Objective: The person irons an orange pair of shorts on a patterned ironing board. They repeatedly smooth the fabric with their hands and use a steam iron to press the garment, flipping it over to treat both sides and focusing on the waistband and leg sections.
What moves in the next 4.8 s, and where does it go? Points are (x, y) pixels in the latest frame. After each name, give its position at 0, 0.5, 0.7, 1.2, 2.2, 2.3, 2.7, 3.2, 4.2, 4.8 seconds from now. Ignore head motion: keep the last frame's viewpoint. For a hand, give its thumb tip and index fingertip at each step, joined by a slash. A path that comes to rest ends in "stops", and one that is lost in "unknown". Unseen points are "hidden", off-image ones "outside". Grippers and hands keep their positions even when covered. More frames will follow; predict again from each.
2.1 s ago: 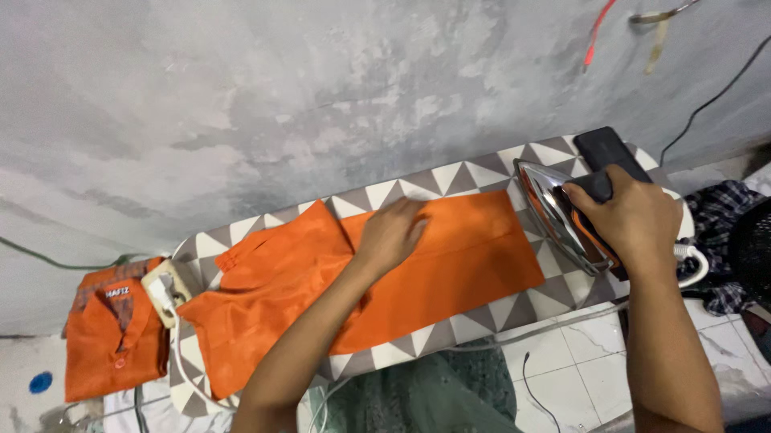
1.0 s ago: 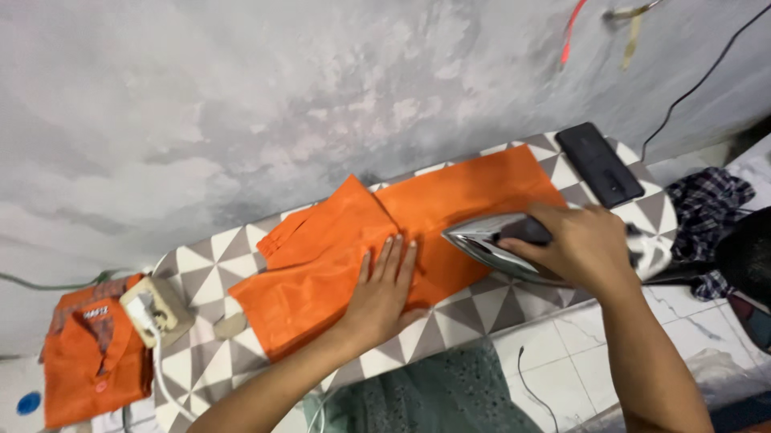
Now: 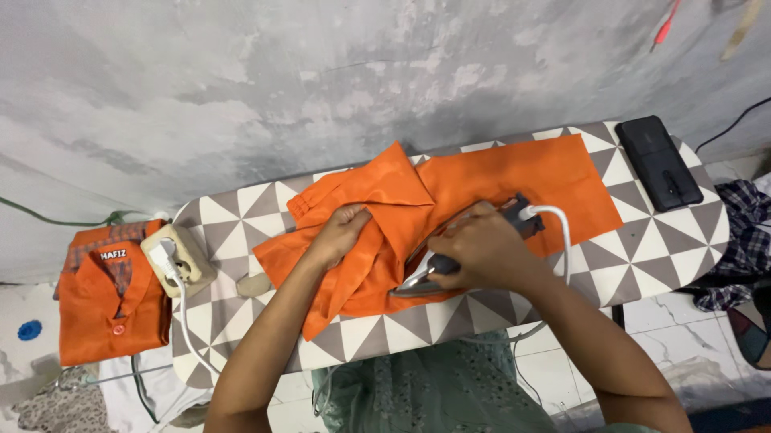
steam iron: (464, 256) (449, 262) (461, 260) (461, 260) (427, 268) (427, 269) (444, 275) (523, 264) (400, 284) (442, 286)
left hand: (371, 211)/(386, 215) (377, 263)/(366, 227) (333, 331)/(322, 282) (285, 243)/(254, 234) (306, 300)/(296, 301) (306, 303)/(303, 302) (304, 307)/(309, 308) (306, 304)/(311, 305) (307, 310)/(308, 309) (303, 311)/(303, 309)
right hand: (436, 279)/(448, 254) (424, 289)/(437, 263) (432, 279)/(446, 257) (435, 277)/(446, 251) (401, 293)/(418, 270) (400, 293)/(417, 269) (421, 306)/(430, 276) (494, 272)/(509, 243) (366, 308)/(383, 271) (414, 310)/(430, 280)

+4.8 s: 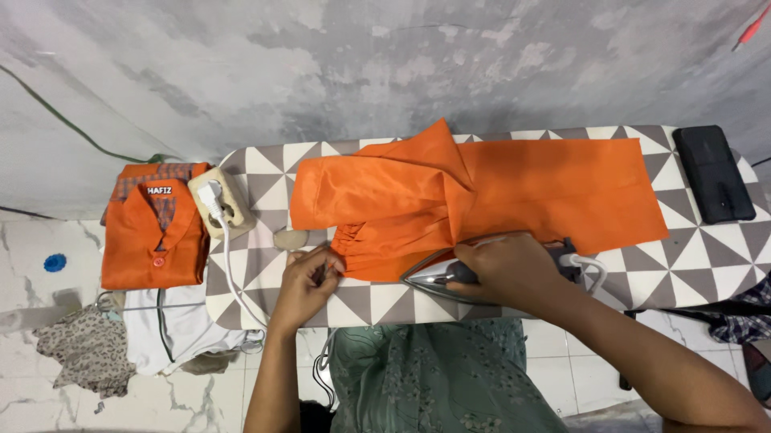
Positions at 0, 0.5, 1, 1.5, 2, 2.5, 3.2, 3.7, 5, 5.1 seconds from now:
orange shorts: (467, 202) (469, 208) (471, 206) (470, 213) (471, 209) (470, 208) (479, 214) (467, 217) stops
steam iron: (484, 271) (572, 269) (515, 260) (569, 235) (543, 276) (657, 247) (653, 245) (637, 243) (433, 159) (421, 156)
left hand: (335, 275)/(337, 272) (333, 275)/(337, 273) (348, 271)/(346, 265) (346, 274)/(347, 267) (345, 273)/(346, 264) (346, 268)/(342, 253) (341, 238)/(345, 215) (416, 157)/(419, 119) (364, 220)/(363, 203) (362, 219)/(360, 195)
right hand: (452, 290)/(471, 263) (540, 263)/(567, 246) (476, 268)/(509, 248) (534, 214)/(568, 207) (494, 276)/(533, 261) (641, 213)/(675, 218) (657, 223)/(693, 218) (647, 226)/(675, 228) (403, 166)/(424, 137) (386, 170)/(404, 140)

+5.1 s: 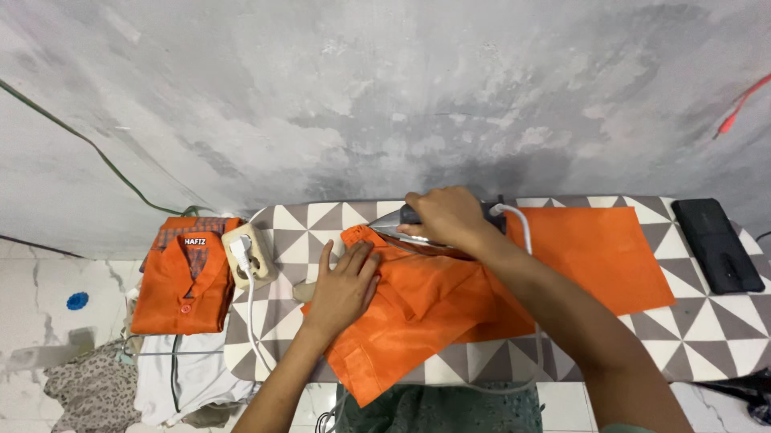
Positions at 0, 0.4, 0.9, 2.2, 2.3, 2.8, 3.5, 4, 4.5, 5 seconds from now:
orange shorts: (472, 279) (468, 281) (472, 282) (459, 275) (458, 276) (469, 278) (471, 279) (448, 279) (443, 282) (460, 284)
steam iron: (434, 224) (428, 226) (476, 240) (420, 219) (417, 220) (468, 224) (622, 252) (750, 282) (745, 317) (740, 319)
left hand: (376, 277)/(376, 254) (373, 279)/(372, 254) (374, 279)/(372, 253) (369, 277)/(367, 256) (368, 276)/(366, 257) (367, 278)/(362, 260) (371, 297)/(347, 260) (329, 298)/(309, 265) (318, 294)/(303, 247) (410, 252)/(415, 216)
right hand: (402, 233)/(419, 208) (393, 229)/(412, 207) (442, 245)/(464, 222) (386, 228)/(405, 205) (386, 225)/(403, 202) (436, 212)/(460, 199) (631, 213)/(657, 215) outside outside outside

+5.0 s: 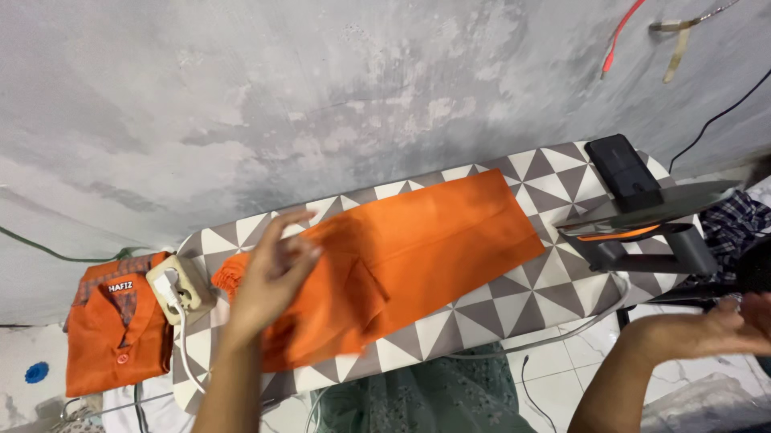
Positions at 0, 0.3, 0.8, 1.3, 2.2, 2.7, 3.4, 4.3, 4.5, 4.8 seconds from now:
steam iron: (641, 229) (641, 229) (641, 229) (641, 229) (641, 229) (641, 229) (641, 229) (641, 236) (619, 215) (456, 264)
left hand: (319, 253)/(315, 216) (362, 223)/(351, 178) (257, 351)/(222, 339) (239, 350)/(218, 336) (245, 370)/(208, 362) (273, 322)/(244, 294) (250, 259)/(240, 254) (353, 340)/(348, 312) (342, 332)/(329, 296) (339, 338)/(326, 292)
right hand: (734, 318)/outside (647, 308)/(691, 308) (472, 264)/(479, 243) (534, 201)/(545, 188) (527, 234)/(534, 219) (491, 217)/(495, 202) (472, 192)/(474, 173) (694, 272)/(702, 258) (655, 232)/(660, 230) (450, 276)/(472, 253)

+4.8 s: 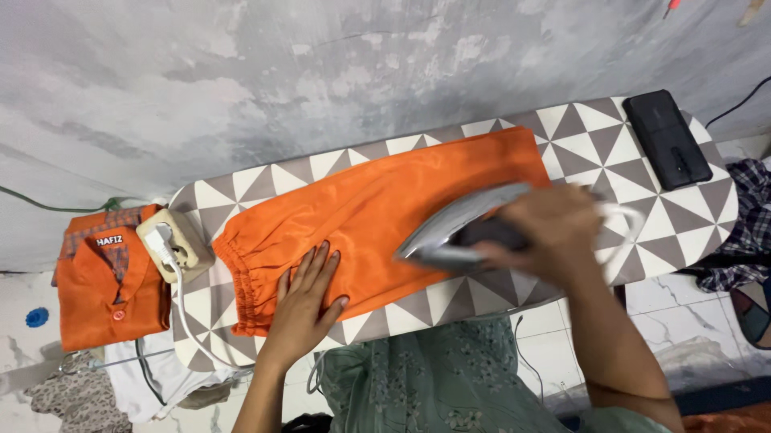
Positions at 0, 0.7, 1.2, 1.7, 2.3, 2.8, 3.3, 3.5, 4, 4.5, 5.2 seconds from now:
steam iron: (484, 233) (489, 234) (500, 235) (561, 218) (588, 220) (524, 236) (426, 253) (440, 255) (514, 241) (601, 207) (472, 196)
left hand: (347, 300)/(333, 252) (353, 302)/(331, 251) (353, 301)/(331, 251) (351, 302)/(330, 251) (350, 301)/(328, 251) (351, 303)/(331, 245) (339, 308)/(332, 245) (339, 308)/(331, 246) (338, 308)/(332, 244) (338, 284)/(331, 237) (362, 270)/(334, 201)
right hand: (475, 246)/(502, 222) (461, 257)/(490, 244) (472, 270)/(499, 253) (534, 234)/(564, 220) (552, 227)/(583, 214) (479, 259)/(513, 231) (404, 291)/(412, 261) (425, 297)/(435, 264) (492, 270)/(507, 246) (569, 208)/(605, 183) (442, 202)/(464, 171)

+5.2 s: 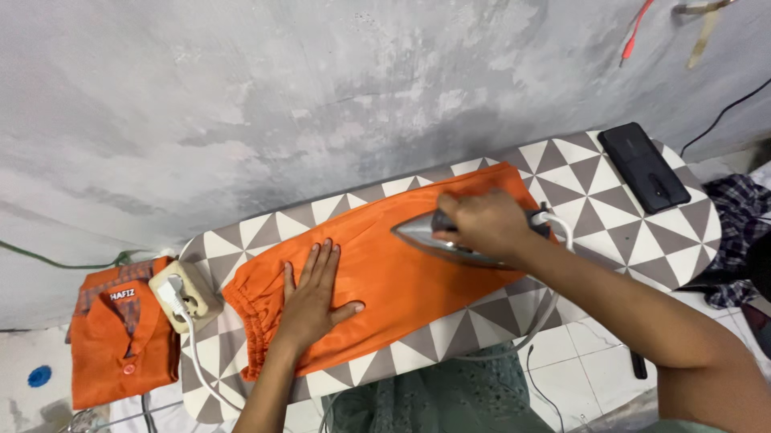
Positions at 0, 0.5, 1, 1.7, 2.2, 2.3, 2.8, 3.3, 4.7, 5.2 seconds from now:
steam iron: (460, 235) (517, 201) (532, 199) (480, 209) (522, 204) (531, 204) (520, 200) (454, 211) (482, 270) (582, 234)
left hand: (365, 310)/(335, 245) (367, 309)/(336, 246) (361, 276)/(347, 242) (369, 254)/(350, 216) (369, 256)/(350, 216) (368, 255)/(350, 217) (369, 254)/(342, 215) (369, 255)/(338, 216) (352, 248)/(339, 216) (354, 246)/(342, 214)
right hand: (436, 241)/(454, 211) (486, 187)/(512, 166) (505, 183)/(534, 160) (446, 194)/(470, 170) (495, 187)/(524, 166) (504, 186)/(534, 164) (487, 191)/(510, 162) (426, 205)/(448, 183) (452, 272)/(472, 246) (557, 212)/(593, 199)

